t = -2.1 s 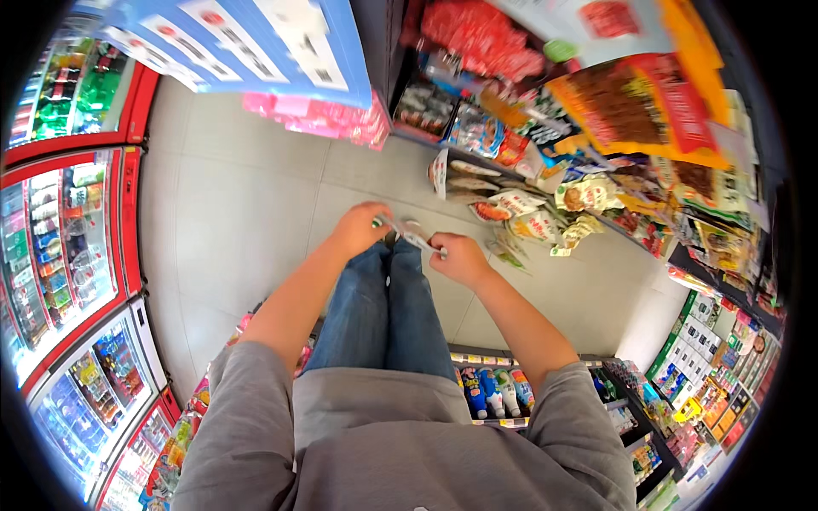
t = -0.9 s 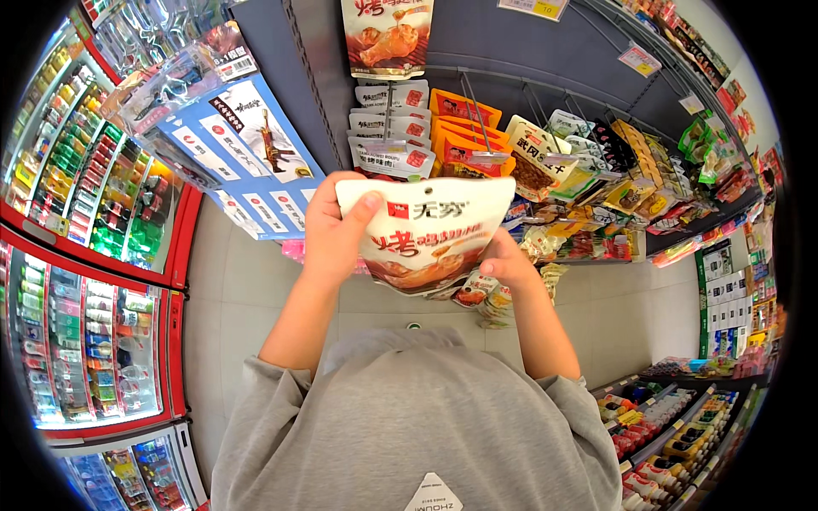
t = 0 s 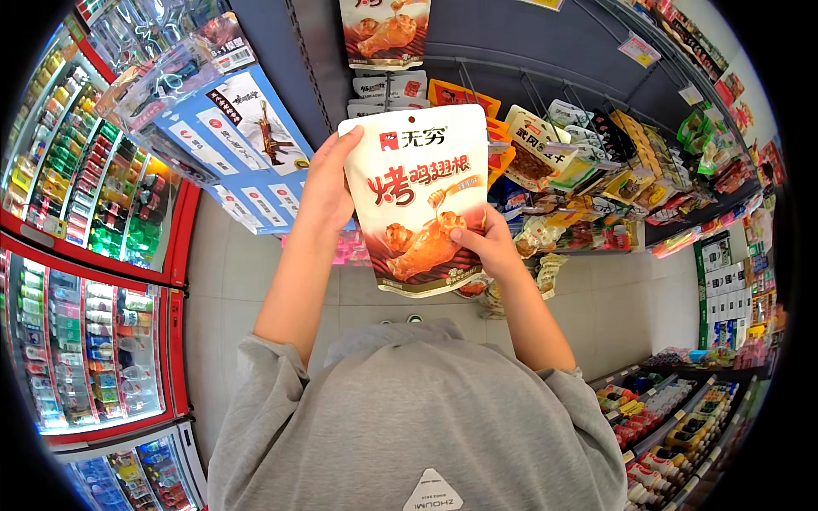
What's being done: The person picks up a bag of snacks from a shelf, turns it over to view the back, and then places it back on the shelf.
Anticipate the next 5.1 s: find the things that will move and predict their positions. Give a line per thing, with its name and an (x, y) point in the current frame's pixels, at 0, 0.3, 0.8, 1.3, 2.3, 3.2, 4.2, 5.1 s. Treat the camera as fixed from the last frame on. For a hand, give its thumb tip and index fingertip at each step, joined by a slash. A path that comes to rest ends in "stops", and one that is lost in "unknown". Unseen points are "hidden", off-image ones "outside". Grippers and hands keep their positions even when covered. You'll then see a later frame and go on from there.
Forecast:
white and red chicken wing snack bag: (419, 198) (422, 188) (426, 172) (424, 164) (408, 139) (412, 144) stops
left hand: (358, 125)/(370, 123) (345, 149)/(368, 147) (372, 190)/(388, 178) (355, 184)/(378, 177) (340, 163)/(369, 158) (346, 170)/(372, 160) (360, 171)/(383, 161) (356, 172)/(379, 161)
right hand: (455, 226)/(457, 209) (456, 218)/(458, 199) (455, 200)/(457, 184) (455, 195)/(455, 172) (470, 189)/(448, 165) (477, 184)/(451, 169) (493, 163)/(462, 154) unknown

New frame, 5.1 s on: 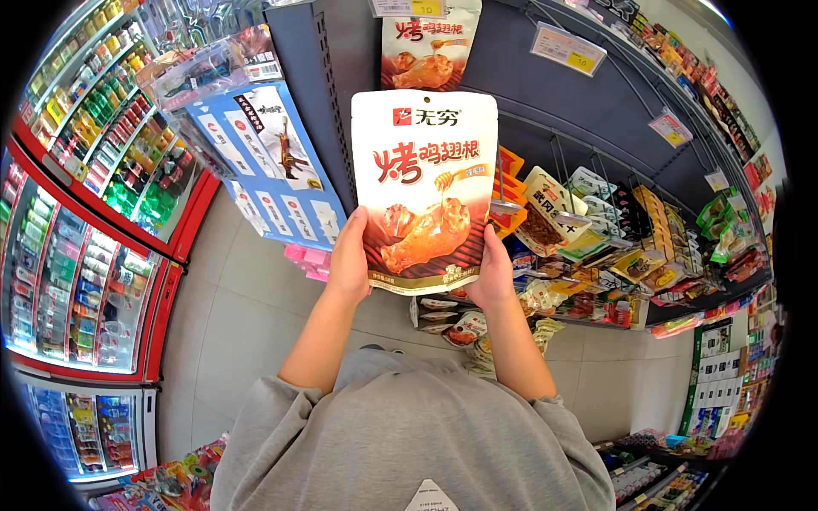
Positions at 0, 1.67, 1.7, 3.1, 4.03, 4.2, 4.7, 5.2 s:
white and red chicken wing snack bag: (424, 190) (439, 169) (441, 170) (401, 190) (386, 189) (385, 191) (389, 189) (392, 187)
left hand: (359, 206)/(384, 200) (373, 226)/(354, 191) (373, 229)/(356, 193) (402, 252)/(387, 205) (335, 230)/(372, 214) (328, 232)/(365, 211) stops

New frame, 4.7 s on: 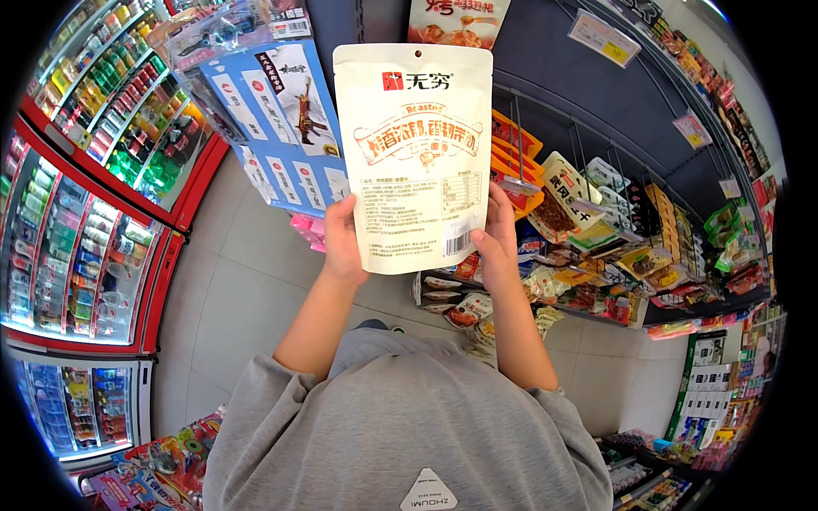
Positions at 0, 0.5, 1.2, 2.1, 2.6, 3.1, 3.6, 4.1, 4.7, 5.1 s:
white and red chicken wing snack bag: (414, 157) (418, 155) (415, 156) (418, 161) (419, 160) (421, 155) (431, 142) (453, 121) stops
right hand: (473, 226)/(485, 178) (457, 235)/(480, 178) (448, 237)/(476, 179) (449, 239)/(474, 183) (450, 238)/(476, 182) (451, 233)/(479, 177) (461, 228)/(494, 169) (476, 215)/(514, 157) (470, 219)/(503, 156) unknown

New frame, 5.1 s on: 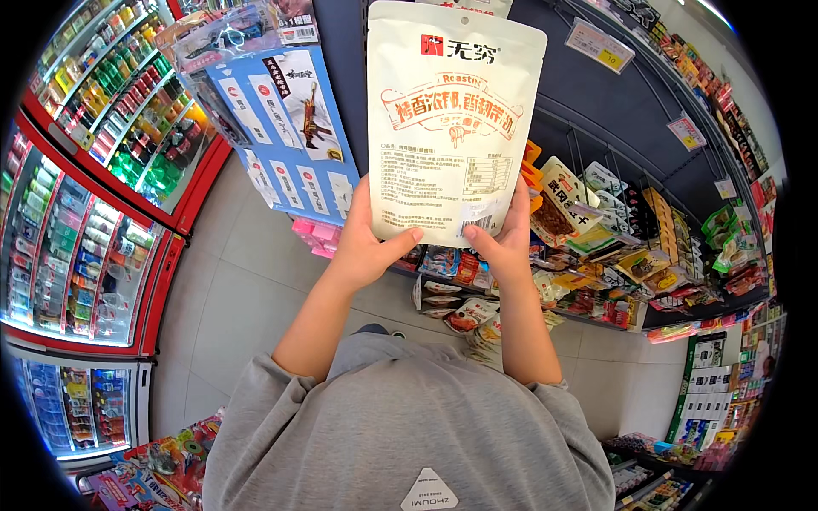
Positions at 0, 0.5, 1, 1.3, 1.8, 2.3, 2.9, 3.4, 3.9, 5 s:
white and red chicken wing snack bag: (452, 125) (455, 130) (447, 135) (444, 137) (447, 139) (445, 140) (448, 142) (447, 143) (451, 140) (476, 132)

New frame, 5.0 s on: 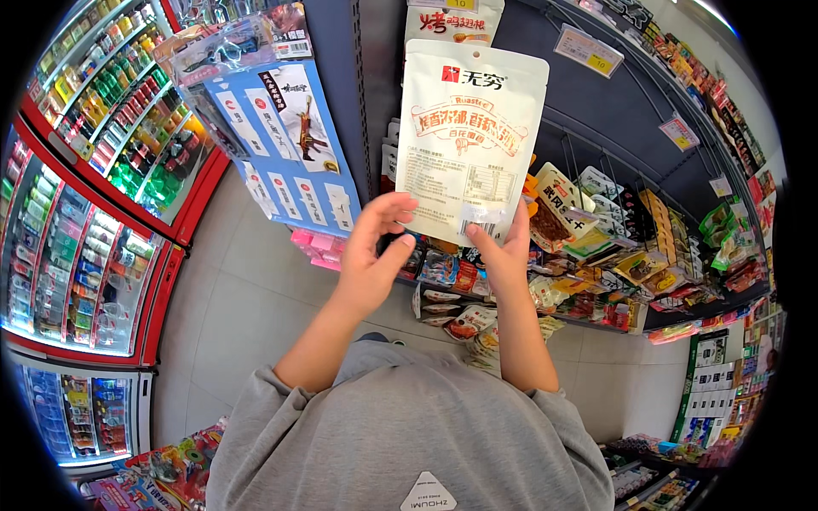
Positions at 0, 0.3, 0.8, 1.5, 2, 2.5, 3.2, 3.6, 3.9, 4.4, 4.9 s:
white and red chicken wing snack bag: (469, 142) (473, 140) (458, 144) (433, 149) (425, 157) (425, 155) (433, 158) (436, 158) (440, 158) stops
left hand: (408, 237)/(404, 194) (443, 241)/(434, 187) (459, 235)/(423, 178) (441, 228)/(418, 177) (405, 217)/(413, 179) (374, 206)/(404, 183) (362, 203)/(401, 178) (363, 201)/(402, 182) (364, 197)/(402, 179) (412, 203)/(405, 176) (426, 214)/(409, 180)
right hand: (472, 224)/(503, 183) (470, 217)/(502, 180) (451, 227)/(483, 185) (429, 252)/(455, 201) (445, 271)/(461, 212) (479, 234)/(507, 187) (463, 241)/(505, 181) (460, 242)/(507, 183) (462, 239)/(513, 182) stops

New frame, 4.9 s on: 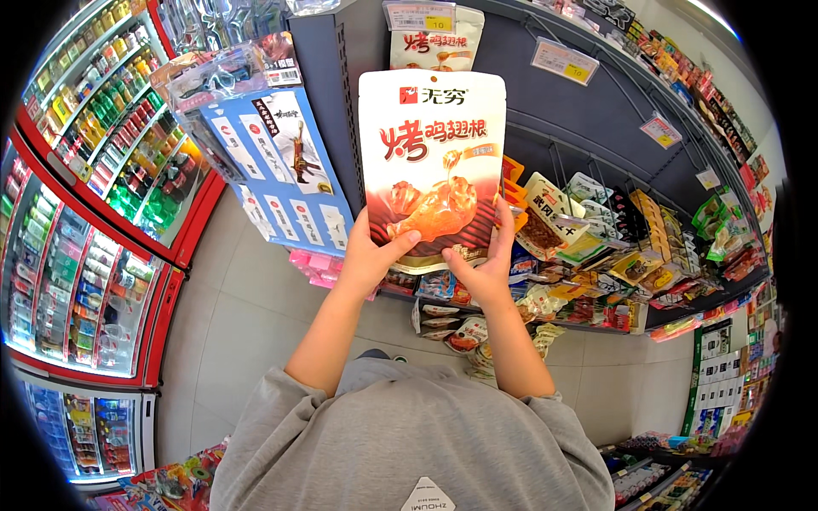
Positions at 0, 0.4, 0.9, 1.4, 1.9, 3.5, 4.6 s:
white and red chicken wing snack bag: (431, 171) (430, 168) (425, 162) (424, 131) (424, 116) (433, 75) (433, 69)
left hand: (416, 230)/(399, 198) (414, 228)/(394, 188) (410, 220)/(392, 185) (408, 183)/(390, 154) (410, 164)/(392, 138) (403, 121)/(380, 110) (392, 98)/(392, 99)
right hand: (448, 248)/(497, 193) (447, 247)/(496, 190) (452, 239)/(491, 184) (473, 93)/(500, 39) (456, 67)/outside (449, 129)/(478, 103) (442, 127)/(468, 100)

